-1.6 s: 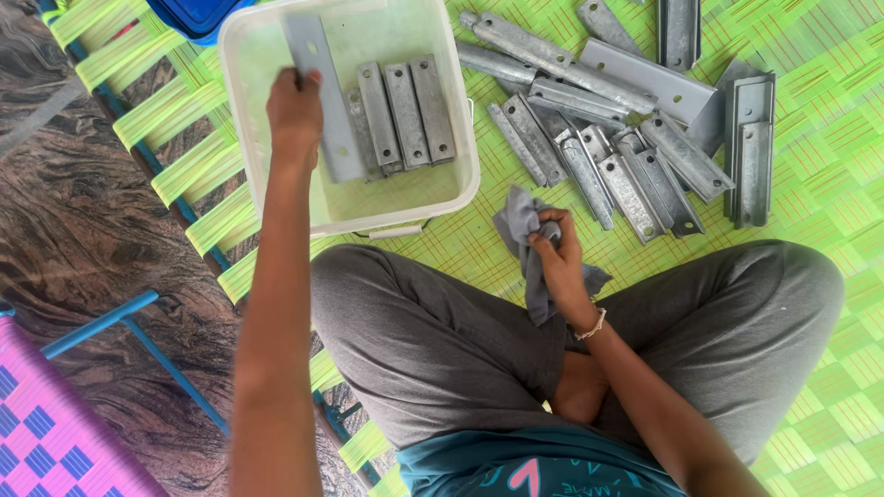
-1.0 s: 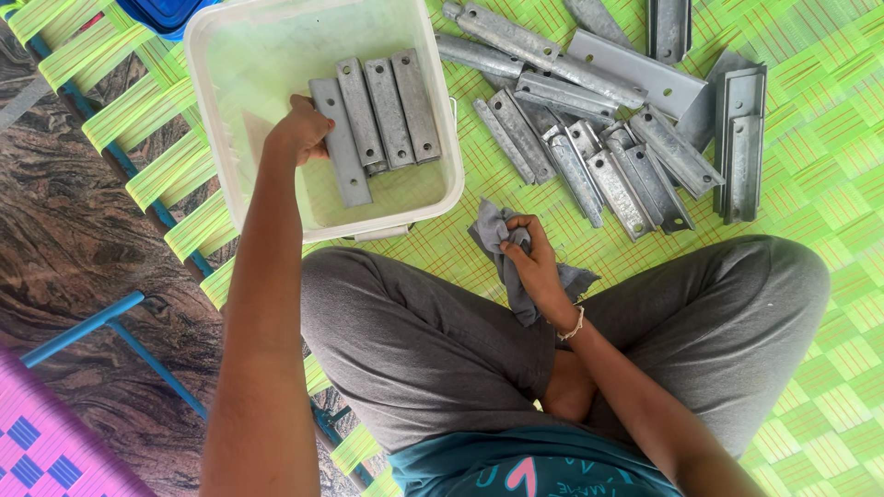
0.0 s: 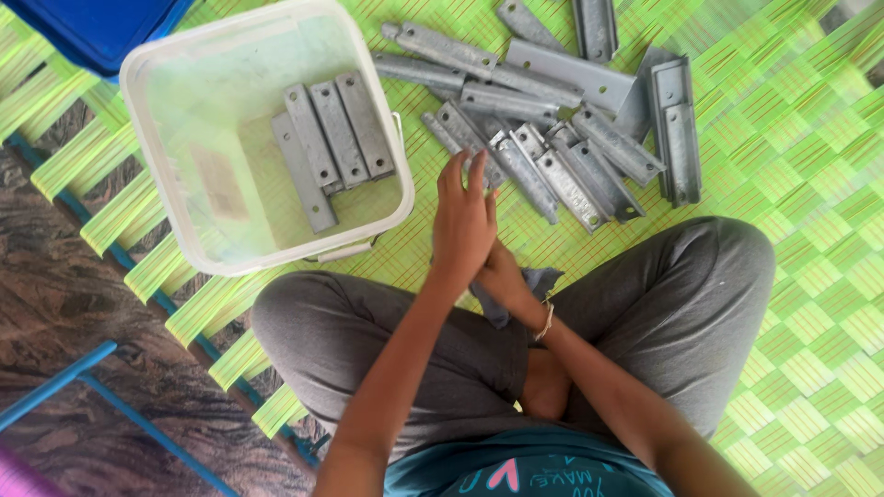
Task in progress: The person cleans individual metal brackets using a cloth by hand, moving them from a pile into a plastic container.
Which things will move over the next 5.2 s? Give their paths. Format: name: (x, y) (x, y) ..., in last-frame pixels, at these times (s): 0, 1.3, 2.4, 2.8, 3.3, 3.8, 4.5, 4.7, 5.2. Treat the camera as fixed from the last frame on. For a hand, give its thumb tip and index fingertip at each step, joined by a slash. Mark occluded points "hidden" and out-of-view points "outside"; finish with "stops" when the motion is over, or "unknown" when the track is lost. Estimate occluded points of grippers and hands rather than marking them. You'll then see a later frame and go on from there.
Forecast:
grey cloth: (508, 293) (548, 207) (499, 187) (497, 213) (506, 215) (499, 159) (500, 152) (520, 228) (512, 261)
galvanized metal angle bracket: (526, 177) (459, 171) (474, 179) (473, 157) (474, 181) (485, 188) (491, 188) (475, 184) (488, 180)
left hand: (495, 190)/(483, 148) (468, 180)/(441, 137) (458, 179)/(468, 151) (453, 168)/(465, 143) (452, 179)/(464, 154) (463, 182)/(473, 157) (468, 189)/(479, 164) (437, 180)/(465, 147) (457, 177)/(483, 180)
right hand: (463, 261)/(467, 232) (558, 205)/(589, 190) (481, 177)/(479, 146) (486, 218)/(475, 178) (488, 236)/(474, 198) (495, 161)/(480, 126) (492, 157)/(491, 119) (484, 259)/(474, 224) (488, 270)/(496, 247)

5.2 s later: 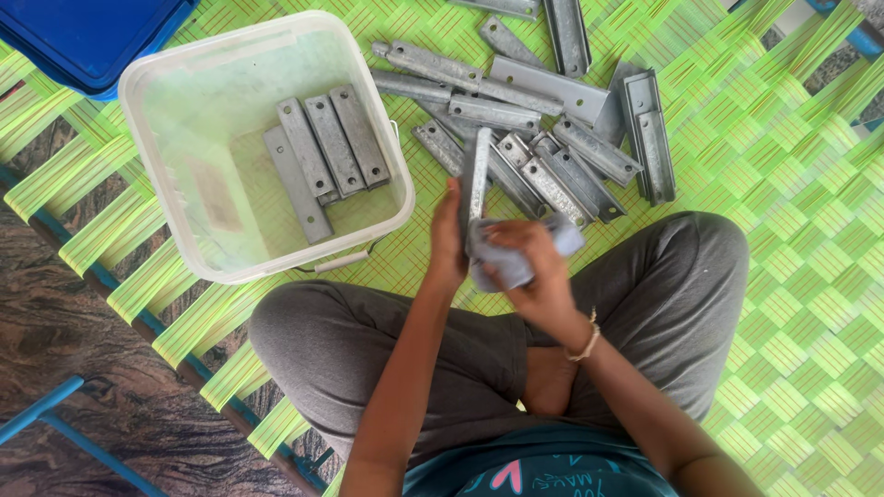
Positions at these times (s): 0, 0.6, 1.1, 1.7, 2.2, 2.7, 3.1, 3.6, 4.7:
grey cloth: (511, 255) (502, 246) (515, 192) (509, 178) (508, 168) (490, 238) (494, 167) (498, 258) (503, 251)
galvanized metal angle bracket: (477, 186) (475, 188) (475, 190) (477, 187) (492, 201) (470, 191) (482, 210) (466, 198) (311, 122)
left hand: (448, 183)/(472, 187) (443, 195)/(474, 165) (467, 191)/(470, 161) (455, 180)/(483, 181) (473, 190)/(500, 189) (436, 190)/(469, 172) (502, 209)/(477, 175) (451, 185)/(470, 189) (339, 126)/(296, 95)
right hand: (488, 266)/(496, 243) (478, 258)/(484, 234) (515, 199)/(521, 173) (508, 189)/(509, 160) (493, 175)/(505, 146) (469, 242)/(474, 209) (471, 155)/(490, 129) (498, 256)/(498, 225) (495, 226)/(501, 208)

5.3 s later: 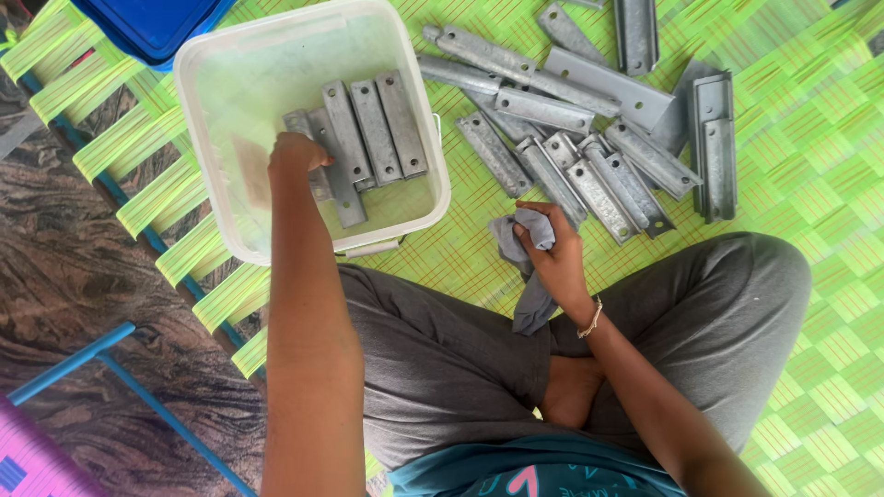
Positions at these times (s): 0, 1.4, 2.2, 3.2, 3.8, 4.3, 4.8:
grey cloth: (528, 255) (527, 263) (505, 279) (524, 219) (538, 170) (541, 193) (527, 231)
galvanized metal angle bracket: (308, 155) (327, 152) stops
galvanized metal angle bracket: (486, 157) (486, 157) (469, 171) (498, 180) (504, 196) (510, 195) (496, 185)
left hand: (333, 160)/(297, 149) (527, 202)/(524, 191) (486, 185)/(472, 171) (478, 178)/(494, 153) (495, 191)/(501, 165) (502, 191)/(513, 170) (483, 185)/(493, 162)
right hand: (515, 227)/(521, 205) (505, 285)/(508, 261) (481, 272)/(489, 239) (509, 240)/(516, 219) (515, 187)/(519, 173) (526, 190)/(521, 172) (513, 242)/(505, 224)

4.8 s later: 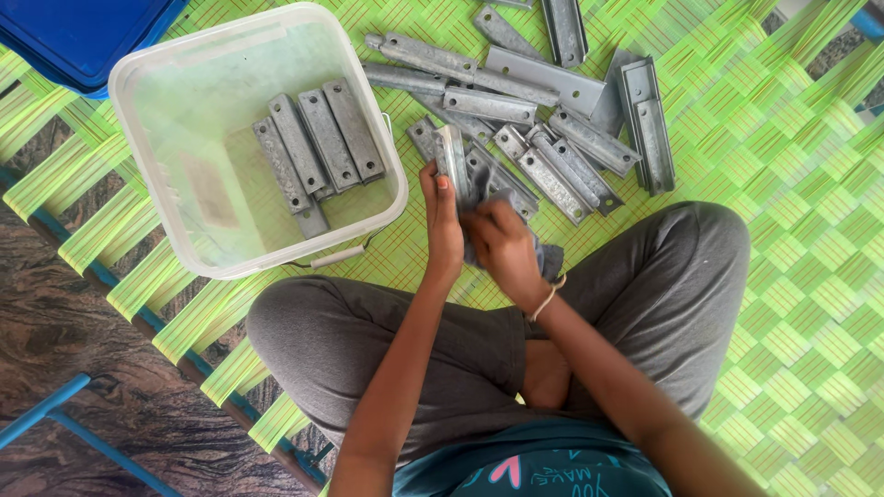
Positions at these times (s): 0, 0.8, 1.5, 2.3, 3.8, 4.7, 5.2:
grey cloth: (486, 221) (517, 236) (487, 236) (485, 204) (494, 202) (496, 235) (488, 199)
galvanized metal angle bracket: (452, 179) (451, 184) (452, 184) (451, 190) (466, 193) (461, 198) (467, 216)
left hand: (439, 181)/(447, 160) (431, 177)/(440, 157) (433, 179)/(443, 157) (438, 183)/(443, 165) (457, 190)/(463, 173) (434, 180)/(446, 148) (450, 187)/(469, 155)
right hand: (475, 233)/(465, 217) (523, 194)/(521, 186) (481, 226)/(483, 192) (467, 249)/(461, 231) (481, 216)/(478, 199) (493, 250)/(492, 230) (472, 185)/(478, 162)

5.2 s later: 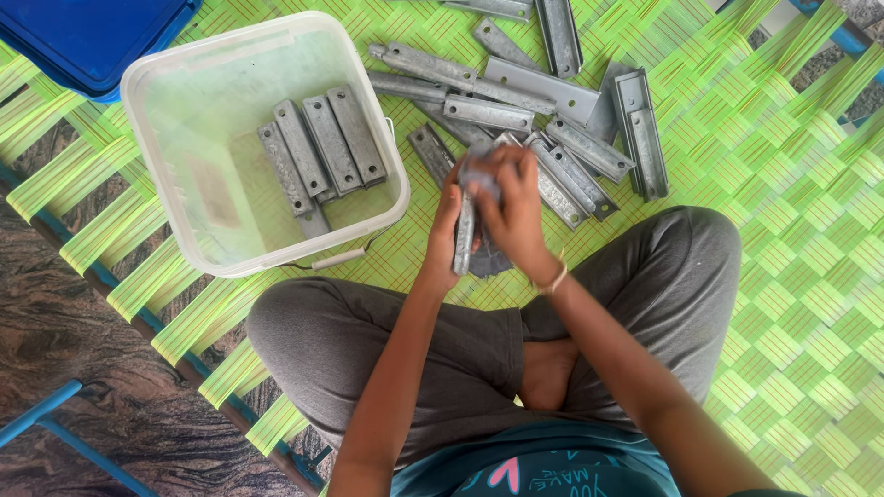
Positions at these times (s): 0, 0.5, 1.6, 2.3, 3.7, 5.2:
grey cloth: (486, 200) (497, 207) (475, 261) (489, 219) (478, 246) (481, 253)
galvanized metal angle bracket: (466, 217) (466, 210) (455, 195) (475, 219) (450, 221) (460, 206)
left hand: (448, 188)/(467, 158) (461, 189)/(480, 159) (437, 177)/(450, 160) (477, 202)/(473, 179) (447, 182)/(454, 178) (438, 185)/(459, 174)
right hand: (470, 186)/(476, 164) (482, 170)/(487, 147) (447, 274)/(450, 252) (471, 166)/(481, 157) (459, 266)/(465, 229) (470, 238)/(467, 216)

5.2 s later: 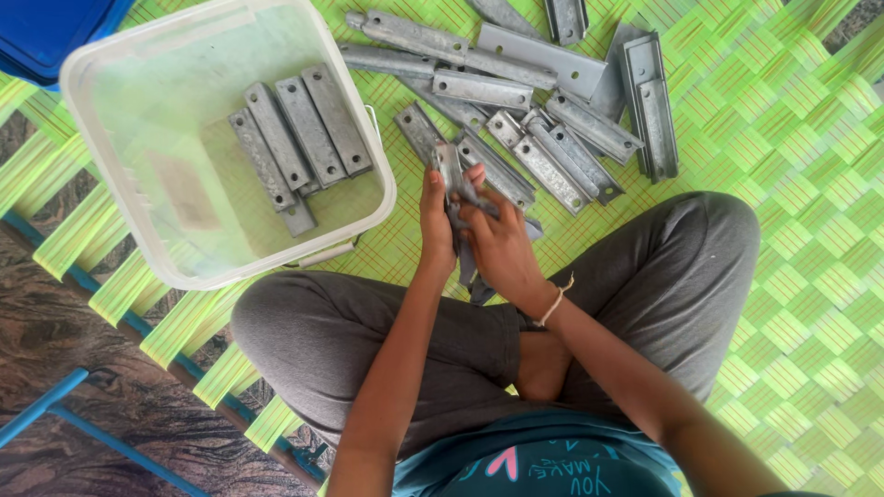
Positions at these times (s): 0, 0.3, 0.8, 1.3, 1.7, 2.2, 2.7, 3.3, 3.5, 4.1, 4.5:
grey cloth: (477, 248) (489, 246) (479, 245) (496, 244) (506, 248) (500, 253) (496, 246) (487, 277) (490, 276) (482, 236) (488, 228)
galvanized metal angle bracket: (453, 196) (457, 194) (452, 196) (448, 192) (463, 204) (465, 201) (443, 192) (452, 192) (453, 195) (446, 158) (469, 171)
left hand: (429, 175)/(451, 160) (444, 178)/(451, 155) (434, 173)/(448, 152) (422, 171)/(446, 154) (449, 190)/(462, 165) (450, 176)/(461, 164) (429, 174)/(424, 152) (437, 175)/(441, 156) (438, 183)/(439, 164) (422, 153)/(421, 126) (463, 163)/(451, 137)
right hand: (464, 232)/(460, 210) (465, 165)/(464, 141) (463, 193)/(459, 172) (462, 236)/(455, 217) (465, 202)/(458, 176) (475, 211)/(466, 192) (458, 241)/(447, 211) (465, 218)/(454, 186) (461, 218)/(455, 188) (465, 210)/(455, 182) (483, 177)/(475, 150)

